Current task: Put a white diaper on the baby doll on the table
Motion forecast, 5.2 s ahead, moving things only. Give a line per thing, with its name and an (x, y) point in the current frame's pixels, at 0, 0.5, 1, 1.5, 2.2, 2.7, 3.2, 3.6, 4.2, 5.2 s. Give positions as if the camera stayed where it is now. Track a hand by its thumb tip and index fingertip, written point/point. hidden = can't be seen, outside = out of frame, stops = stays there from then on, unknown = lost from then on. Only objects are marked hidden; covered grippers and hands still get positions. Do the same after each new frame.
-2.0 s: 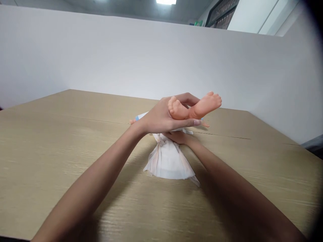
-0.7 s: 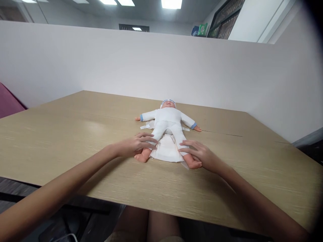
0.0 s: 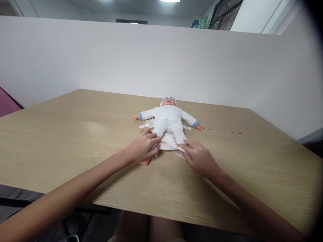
white diaper: (168, 143) (170, 122) (169, 131) (170, 138) (170, 139) (169, 137) (166, 133) (164, 138) (164, 138) (164, 135)
left hand: (160, 146)/(156, 145) (164, 107)/(162, 110) (161, 116)/(159, 117) (185, 124)/(180, 123) (186, 137)/(181, 124) (183, 134)/(180, 118) (152, 128)/(151, 123) (146, 134)/(140, 134) (156, 118)/(152, 125) (161, 125)/(156, 122)
right hand: (183, 150)/(178, 146) (179, 109)/(177, 115) (181, 123)/(180, 124) (189, 136)/(194, 137) (192, 127)/(198, 134) (177, 124)/(179, 125) (176, 125)/(173, 124) (155, 124)/(165, 122) (155, 126)/(165, 123) (166, 119)/(170, 121)

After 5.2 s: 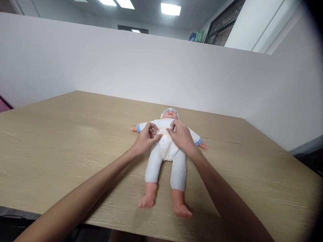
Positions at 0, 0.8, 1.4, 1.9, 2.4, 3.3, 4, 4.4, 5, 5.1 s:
white diaper: (168, 146) (174, 149) (174, 148) (174, 150) (175, 150) (175, 163) (177, 168) (176, 164) (176, 156) (176, 156)
left hand: (164, 135)/(158, 131) (169, 159)/(159, 158) (166, 158)/(163, 158) (165, 156)/(159, 149) (167, 157)/(159, 155) (170, 158)/(167, 154) (169, 156)/(166, 150) (167, 156)/(164, 150) (151, 134)/(148, 125) (153, 132)/(149, 123)
right hand: (168, 128)/(172, 130) (172, 160)/(172, 158) (169, 167)/(171, 157) (175, 157)/(181, 153) (176, 157)/(178, 157) (177, 157)/(180, 157) (179, 157)/(178, 158) (180, 157)/(181, 155) (189, 140)/(192, 130) (187, 138)/(191, 128)

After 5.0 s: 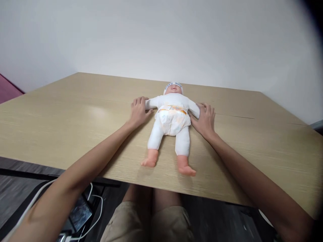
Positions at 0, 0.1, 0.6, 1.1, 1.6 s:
baby doll in white outfit: (173, 115) (172, 116) (177, 120) outside outside
left hand: (152, 110)/(149, 101) (155, 109)/(150, 100) (157, 108)/(149, 103) outside outside
right hand: (192, 115)/(196, 105) (190, 113)/(195, 103) (194, 111)/(197, 110) (227, 223)/(216, 191) outside/(179, 238)

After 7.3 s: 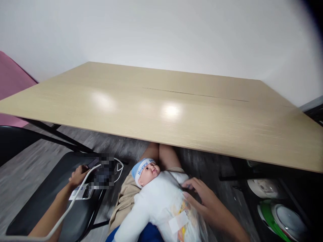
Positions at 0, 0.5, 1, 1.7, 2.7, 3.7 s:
white diaper: (186, 222) (186, 222) (185, 223) (186, 235) (183, 237) (183, 238)
right hand: (185, 193)/(182, 190) (190, 195)/(189, 200) (183, 196)/(189, 203) (175, 210)/(183, 215) (175, 208)/(184, 214) (183, 207)/(181, 208)

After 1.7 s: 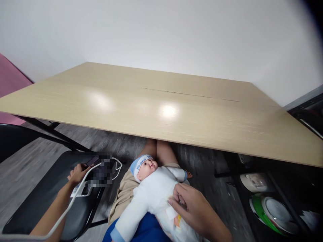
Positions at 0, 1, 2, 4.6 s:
baby doll in white outfit: (161, 198) (161, 198) (161, 198) (159, 187)
left hand: (93, 163)/(86, 167) (93, 162)/(87, 167) (94, 163)/(87, 166) (207, 223)/(209, 197)
right hand: (171, 199)/(178, 204) (171, 197)/(180, 203) (178, 196)/(177, 198) unknown

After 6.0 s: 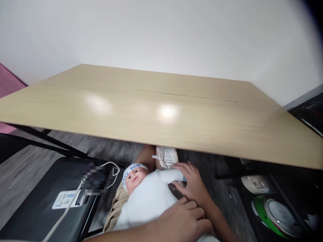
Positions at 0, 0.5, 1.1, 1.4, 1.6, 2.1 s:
baby doll in white outfit: (151, 204) (148, 210) (196, 207) (186, 168) (184, 161) (175, 142)
left hand: (208, 240)/(208, 230) outside (145, 187)/(140, 156) (158, 152)/(156, 134) (160, 146)/(157, 131) (153, 126)/(147, 120)
right hand: (176, 179)/(173, 166) (164, 184)/(161, 175) (230, 181)/(225, 160) (222, 152)/(222, 144) (215, 149)/(216, 144) (202, 132)/(205, 132)

